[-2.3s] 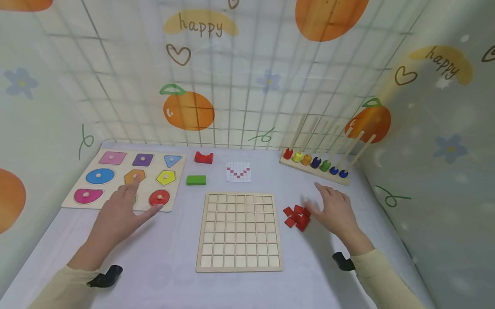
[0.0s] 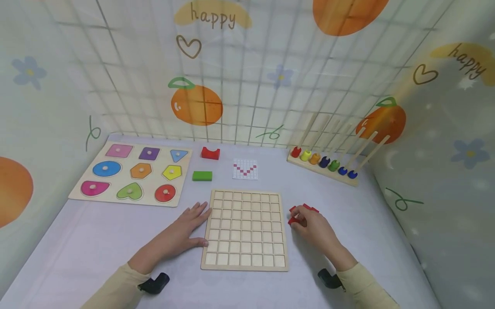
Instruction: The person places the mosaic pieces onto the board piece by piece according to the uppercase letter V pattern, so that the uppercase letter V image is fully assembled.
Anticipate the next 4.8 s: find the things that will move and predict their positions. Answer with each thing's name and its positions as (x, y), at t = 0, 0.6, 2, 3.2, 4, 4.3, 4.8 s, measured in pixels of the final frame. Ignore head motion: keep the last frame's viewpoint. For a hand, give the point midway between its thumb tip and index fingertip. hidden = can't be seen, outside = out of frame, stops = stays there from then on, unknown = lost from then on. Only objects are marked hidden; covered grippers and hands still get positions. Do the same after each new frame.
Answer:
red square mosaic tile: (292, 221) (283, 216) (244, 243) (246, 247) stops
right hand: (290, 221) (279, 215) (242, 242) (244, 247) stops

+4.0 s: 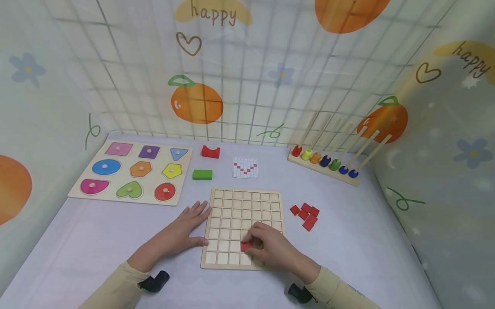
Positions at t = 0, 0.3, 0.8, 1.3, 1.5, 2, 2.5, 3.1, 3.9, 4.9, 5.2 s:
right hand: (243, 247) (243, 248) (243, 245) (249, 238) (253, 235) (272, 219) (289, 209) (292, 209) (291, 210) (289, 209) (284, 209)

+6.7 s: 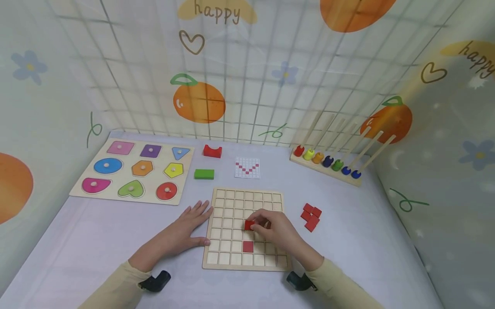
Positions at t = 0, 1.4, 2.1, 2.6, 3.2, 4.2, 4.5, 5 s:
red square mosaic tile: (249, 225) (237, 234) stops
right hand: (248, 224) (235, 235) (235, 235) (235, 233) (241, 232) (282, 223) (294, 222) (304, 224)

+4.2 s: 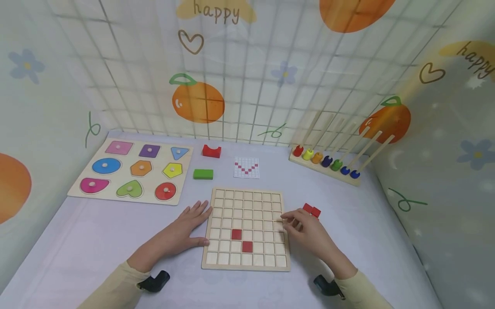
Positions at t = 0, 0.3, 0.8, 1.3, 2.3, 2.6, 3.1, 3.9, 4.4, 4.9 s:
red square mosaic tile: hidden hidden (308, 224) (305, 226) (294, 225) (294, 225) (293, 221) (275, 217) (255, 219) (238, 221)
right hand: (281, 223) (293, 222) (304, 224) (303, 225) (292, 225) (291, 226) (290, 220) (273, 216) (254, 217) (236, 219)

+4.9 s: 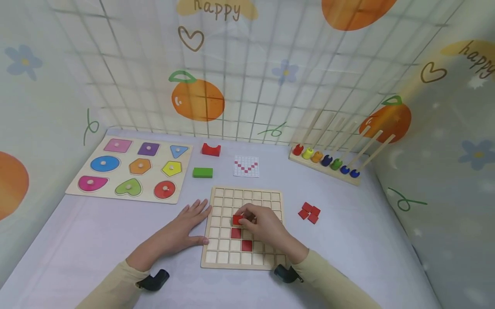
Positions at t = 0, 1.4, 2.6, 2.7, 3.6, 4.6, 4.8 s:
red square mosaic tile: (237, 220) (226, 221) stops
right hand: (236, 218) (224, 221) (228, 220) (228, 220) (258, 218) (299, 211) (302, 213)

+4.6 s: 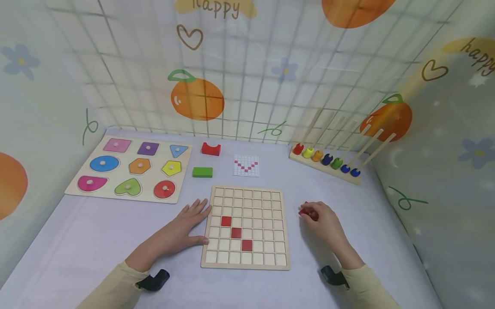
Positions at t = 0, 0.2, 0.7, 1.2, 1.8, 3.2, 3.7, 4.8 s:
red square mosaic tile: (302, 213) (302, 213) (295, 215) (294, 215) (294, 215) (266, 210) (252, 210) (223, 210)
right hand: (300, 211) (302, 212) (294, 214) (292, 216) (292, 214) (265, 208) (250, 209) (221, 208)

